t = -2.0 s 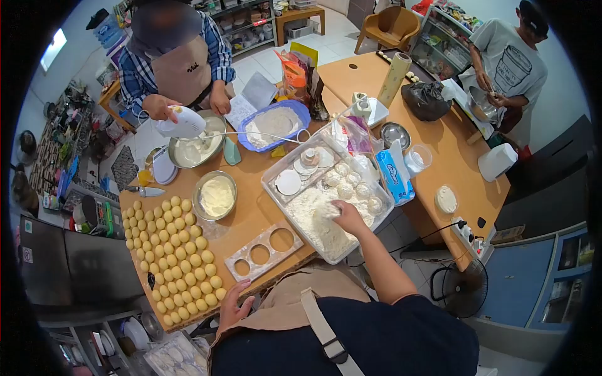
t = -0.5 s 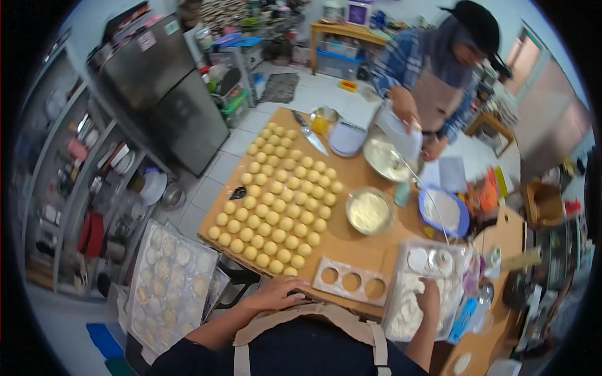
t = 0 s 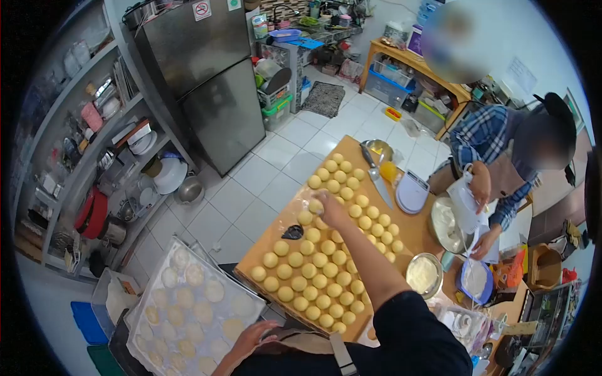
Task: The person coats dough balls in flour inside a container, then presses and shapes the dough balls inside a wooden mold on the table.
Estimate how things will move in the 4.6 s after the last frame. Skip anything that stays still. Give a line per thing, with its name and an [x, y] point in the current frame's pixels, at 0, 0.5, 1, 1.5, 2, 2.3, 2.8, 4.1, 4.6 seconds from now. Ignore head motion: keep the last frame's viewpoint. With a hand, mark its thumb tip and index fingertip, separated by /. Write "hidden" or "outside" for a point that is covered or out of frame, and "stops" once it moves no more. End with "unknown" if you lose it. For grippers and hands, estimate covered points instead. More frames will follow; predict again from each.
yellow dough ball: [314, 181] [311, 181] [346, 219] [437, 357] [432, 358] [432, 358] [437, 373] outside [448, 369]
left hand: [273, 337]/[276, 325] [250, 338]/[249, 325] [265, 333]/[266, 319] [357, 362]/[363, 349] outside/[397, 370] outside/[387, 370] outside/[391, 372] outside/[349, 371] outside/[338, 366]
right hand: [318, 212]/[315, 196] [313, 188]/[309, 177] [345, 225]/[352, 211] [433, 362]/[444, 352] [423, 374]/[426, 368] [441, 365]/[443, 358] outside/[438, 369] outside/[446, 373] [444, 372]/[454, 364]

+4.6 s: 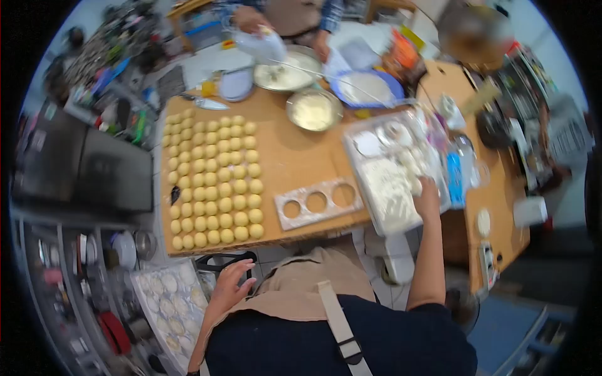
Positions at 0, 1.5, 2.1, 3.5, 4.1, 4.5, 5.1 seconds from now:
yellow dough ball: hidden [166, 138] [318, 146] [410, 206] [413, 195] hidden hidden
left hand: [254, 281]/[252, 266] [190, 297]/[183, 288] [193, 266]/[189, 255] [313, 256]/[311, 241] [314, 262]/[309, 246] [270, 274]/[263, 261] [181, 271]/[175, 264]
right hand: [416, 195]/[419, 178] [166, 145]/[160, 140] [312, 152]/[315, 134] [415, 212]/[409, 202] [414, 206]/[412, 193] [335, 173]/[332, 157] [175, 151]/[169, 143]

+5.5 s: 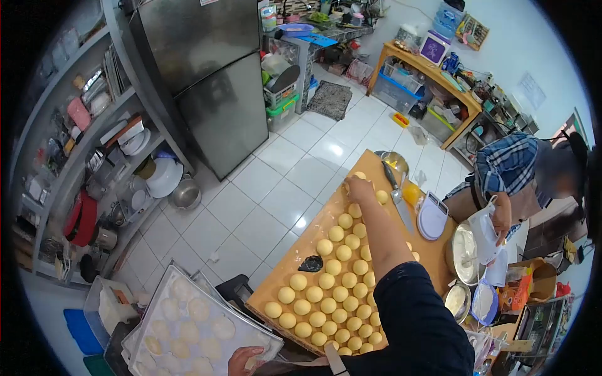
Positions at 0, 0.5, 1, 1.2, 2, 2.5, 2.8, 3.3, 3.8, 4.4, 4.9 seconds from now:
yellow dough ball: [349, 186] [365, 198] [451, 360] outside [430, 375] outside outside hidden hidden hidden hidden
yellow dough ball: [359, 176] [359, 176] [359, 176] [359, 176] [359, 176] [359, 176] [359, 176] [359, 176] [359, 176] [356, 170] [384, 291]
left hand: [264, 362]/[260, 349] [259, 356]/[260, 346] [337, 371]/[343, 365] outside outside outside outside outside [277, 355]/[277, 347] [259, 346]/[255, 338] [285, 352]/[286, 346]
right hand: [351, 194]/[346, 180] [360, 201]/[368, 187] [446, 364]/[457, 357] outside outside/[432, 373] outside outside [446, 362]/[454, 349] [364, 206]/[360, 193] [359, 179]/[355, 168] [379, 301]/[381, 286]

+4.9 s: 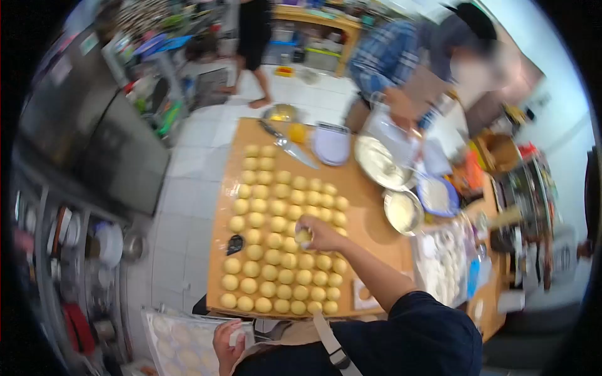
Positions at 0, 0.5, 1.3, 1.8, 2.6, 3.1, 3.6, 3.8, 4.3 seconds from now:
yellow dough ball: [303, 236] [433, 279] [429, 283] [435, 277] [448, 287] hidden hidden hidden hidden
yellow dough ball: [228, 301] [228, 301] [228, 301] [228, 301] [228, 301] [228, 301] [228, 301] [224, 302] [214, 301]
left hand: [243, 333]/[240, 327] [366, 325]/[369, 317] [418, 332]/[423, 326] [417, 334]/[421, 327] [411, 336]/[413, 329] [360, 343]/[359, 334] [257, 368]/[249, 361] [249, 370]/[241, 365] [255, 367]/[247, 360]
right hand: [304, 248]/[297, 233] [432, 285]/[437, 271] [430, 287]/[428, 279] [435, 284]/[434, 273] [445, 296]/[446, 286] [427, 272]/[431, 258] [242, 312]/[228, 309] [231, 309]/[224, 307] [227, 312]/[214, 307]

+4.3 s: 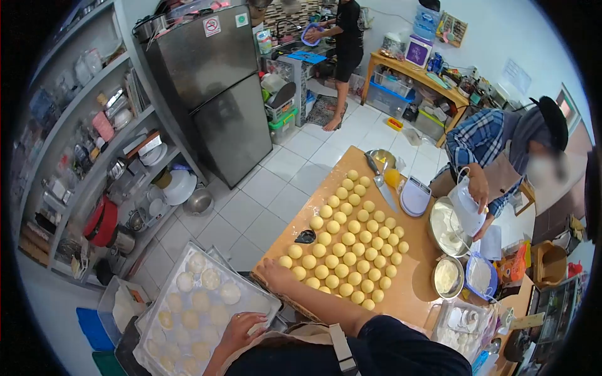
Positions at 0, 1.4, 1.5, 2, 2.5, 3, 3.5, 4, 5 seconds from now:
yellow dough ball: [263, 268] [435, 347] [440, 348] [442, 344] [437, 347] [438, 347] [443, 345] hidden hidden
flat pale round disc: hidden hidden hidden hidden hidden hidden hidden [435, 356] [447, 353]
left hand: [265, 331]/[264, 321] outside outside outside outside outside outside outside outside/[403, 375]
right hand: [270, 281]/[262, 271] [434, 355]/[439, 344] [438, 356]/[443, 345] [424, 370]/[432, 358] [434, 355]/[439, 344] [438, 355]/[444, 342] [432, 366]/[438, 353] [440, 360]/[443, 351] [449, 358]/[451, 356]

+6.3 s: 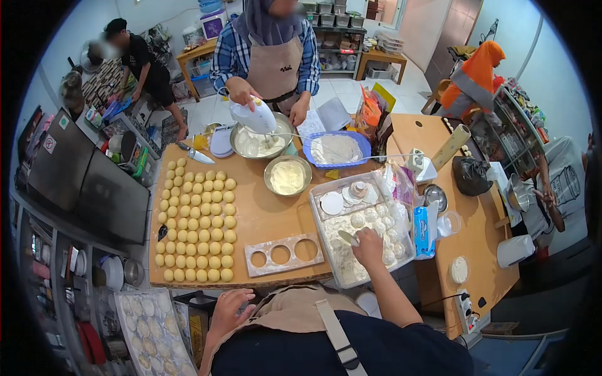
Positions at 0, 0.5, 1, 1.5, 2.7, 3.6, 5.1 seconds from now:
yellow dough ball: [168, 275] [168, 275] [168, 275] [168, 275] [168, 275] [168, 275] [247, 223]
flat pale round disc: [347, 237] [348, 239] [361, 211] [337, 198] stops
left hand: [255, 307]/[252, 298] [257, 305]/[255, 294] [257, 303]/[254, 293] [254, 304]/[251, 293] [239, 295]/[237, 284] [191, 304]/[187, 294] [162, 287]/[160, 279]
right hand: [354, 247]/[357, 239] [355, 247]/[357, 240] [370, 211]/[373, 205] [365, 204]/[365, 195] [354, 263]/[347, 253] [256, 233]/[251, 216] [245, 230]/[241, 213]

